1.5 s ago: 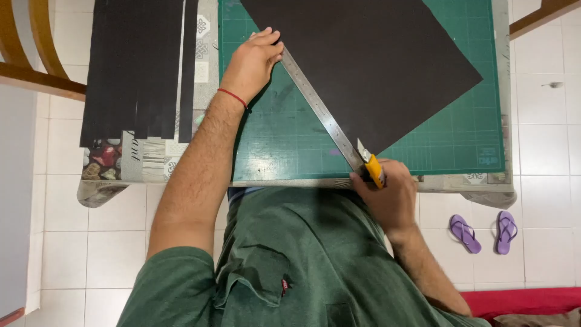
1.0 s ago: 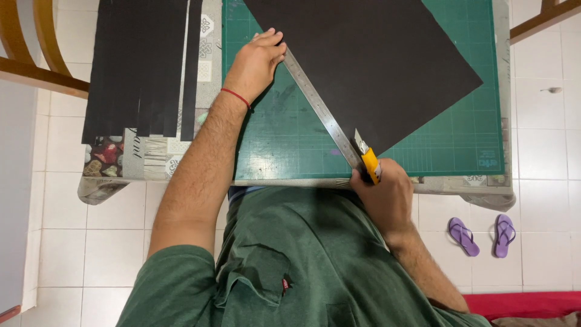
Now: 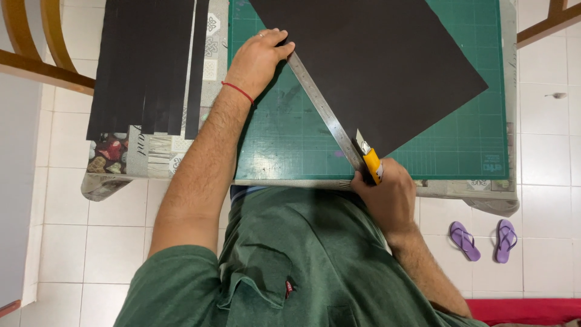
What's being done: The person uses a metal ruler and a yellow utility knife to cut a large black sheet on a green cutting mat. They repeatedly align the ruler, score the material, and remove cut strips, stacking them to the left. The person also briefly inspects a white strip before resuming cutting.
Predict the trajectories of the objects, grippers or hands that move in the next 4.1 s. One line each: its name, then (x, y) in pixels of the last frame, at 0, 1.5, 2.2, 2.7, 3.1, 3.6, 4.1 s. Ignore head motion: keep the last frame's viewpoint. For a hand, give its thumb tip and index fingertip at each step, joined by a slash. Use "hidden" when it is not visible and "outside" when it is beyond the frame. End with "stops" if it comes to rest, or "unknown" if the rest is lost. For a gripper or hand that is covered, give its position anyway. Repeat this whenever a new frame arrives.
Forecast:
yellow utility knife: (371, 160) (314, 67) (312, 66) (312, 66) (317, 64) stops
left hand: (280, 58)/(293, 45) (330, 120)/(294, 62) (330, 120)/(293, 63) (329, 120)/(294, 63) (304, 61)/(272, 19) (282, 39)/(277, 30) (280, 52)/(279, 25)
right hand: (359, 173)/(373, 177) (318, 81)/(314, 55) (318, 80)/(314, 55) (317, 80)/(314, 55) (317, 77)/(317, 52) (310, 85)/(320, 51) (309, 88)/(320, 53)

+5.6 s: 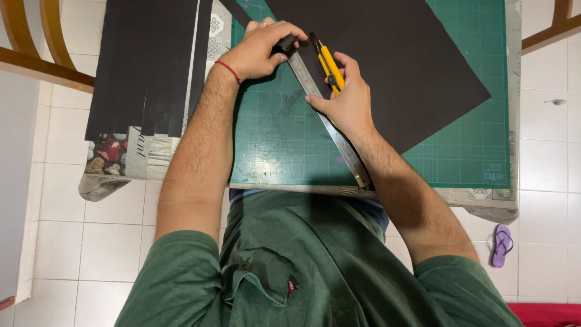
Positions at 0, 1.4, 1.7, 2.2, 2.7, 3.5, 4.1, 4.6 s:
yellow utility knife: (329, 65) (321, 74) (320, 73) (320, 73) (320, 73) (321, 74) (380, 171) (381, 188)
black strip with white underside: (284, 44) (285, 46) (279, 29) (279, 29) (279, 29) hidden hidden hidden
left hand: (283, 58)/(305, 40) (289, 68)/(292, 32) (307, 95)/(289, 40) (315, 99)/(287, 53) (318, 104)/(286, 58) (325, 112)/(285, 58) stops
right hand: (307, 98)/(335, 55) (321, 80)/(321, 62) (320, 81)/(321, 61) (314, 88)/(320, 61) (314, 88)/(320, 61) (313, 88)/(318, 62) (364, 176)/(378, 179) (361, 187)/(376, 190)

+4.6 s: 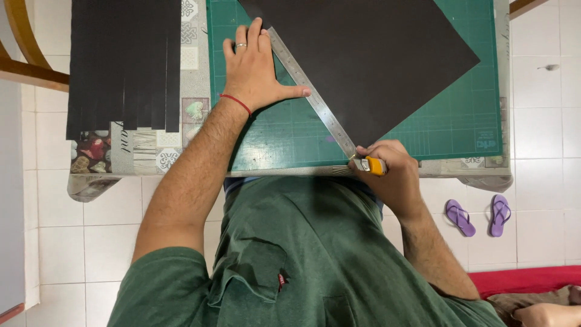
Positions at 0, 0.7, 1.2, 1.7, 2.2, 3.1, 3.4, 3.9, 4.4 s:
yellow utility knife: (371, 165) (372, 158) (308, 57) (295, 48) (308, 67) (366, 152) (380, 170) (372, 130) (295, 46)
left hand: (312, 94)/(264, 39) (310, 94)/(264, 36) (319, 103)/(280, 49) (325, 112)/(278, 48) stops
right hand: (352, 167)/(366, 168) (352, 163)/(366, 164) (311, 72)/(307, 43) (301, 62)/(294, 34) (314, 82)/(306, 55) (377, 170)/(365, 141) (393, 195)/(381, 164) (379, 151)/(375, 116) (301, 62)/(294, 34)

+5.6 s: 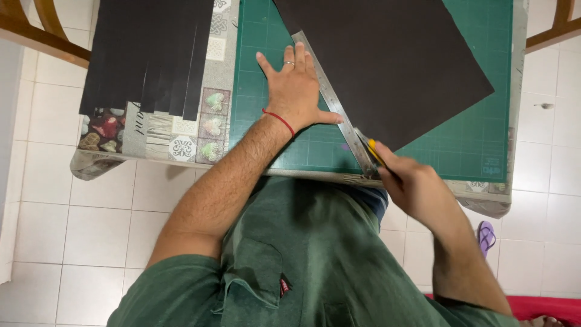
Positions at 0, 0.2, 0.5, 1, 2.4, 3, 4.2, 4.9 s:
metal ruler: (334, 104) (334, 104) (334, 104) (334, 104) (378, 86) (330, 108) (364, 121) (389, 104)
yellow utility knife: (375, 150) (388, 175) (394, 186) (392, 192) (477, 163) (384, 198) (443, 160) (461, 151)
black strip with white underside: hidden hidden hidden (287, 4) (344, 18) (308, 32) (256, 68) (240, 158)
left hand: (345, 122)/(306, 54) (344, 122)/(306, 54) (343, 123)/(305, 53) (342, 120)/(309, 54) (343, 93)/(323, 54) (326, 78)/(319, 64) (254, 127)/(260, 112) (186, 258)/(198, 190)
right hand: (385, 173)/(377, 144) (400, 203)/(390, 173) (406, 215)/(397, 181) (386, 196)/(385, 188) (428, 150)/(446, 165) (355, 189)/(374, 202) (390, 166)/(415, 166) (412, 153)/(434, 154)

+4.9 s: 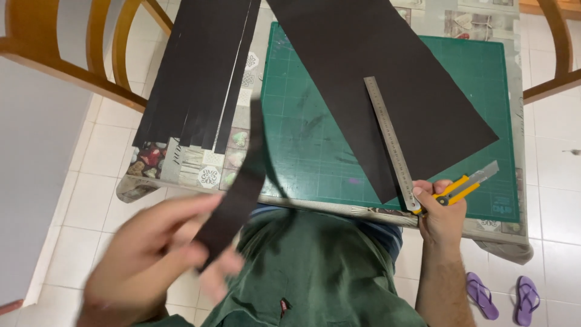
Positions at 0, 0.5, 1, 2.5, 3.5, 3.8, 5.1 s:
metal ruler: (391, 144) (391, 143) (389, 144) (460, 127) (388, 118) (346, 122) (324, 123)
yellow utility knife: (461, 187) (459, 191) (458, 192) (489, 209) (457, 174) (410, 142) (366, 164)
large black sheet: (381, 84) (381, 84) (381, 84) (389, 95) (397, 134) (413, 145) (405, 139)
black strip with white underside: (251, 173) (227, 86) (214, 40) (224, 79) stops
right hand: (415, 188)/(436, 190) (410, 189)/(438, 194) (410, 191)/(436, 196) (440, 212)/(465, 211) (412, 185)/(432, 183) (380, 164)/(395, 158) (353, 173)/(360, 162)

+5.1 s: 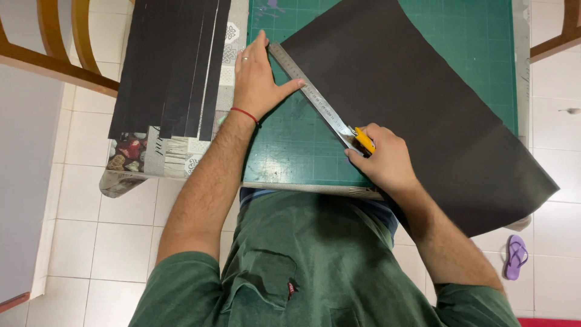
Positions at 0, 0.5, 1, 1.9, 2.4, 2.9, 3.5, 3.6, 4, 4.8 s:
metal ruler: (315, 98) (313, 98) (313, 99) (318, 105) (318, 107) (317, 107) (315, 85) stops
yellow utility knife: (362, 140) (355, 142) (353, 140) (370, 145) (364, 145) (358, 143) (331, 66) (318, 46) (297, 34) (294, 33)
left hand: (305, 82)/(262, 32) (302, 87)/(258, 29) (304, 91)/(262, 30) (307, 93)/(279, 47) (308, 94)/(278, 47) (308, 93)/(278, 47) (334, 118)/(292, 46) stops
right hand: (349, 151)/(356, 138) (349, 150)/(357, 148) (348, 153)/(357, 145) (352, 159)/(368, 155) (351, 160)/(365, 155) (353, 159)/(366, 153) (331, 80)/(329, 64) (317, 60)/(315, 36) (302, 43)/(297, 18) (306, 44)/(300, 43)

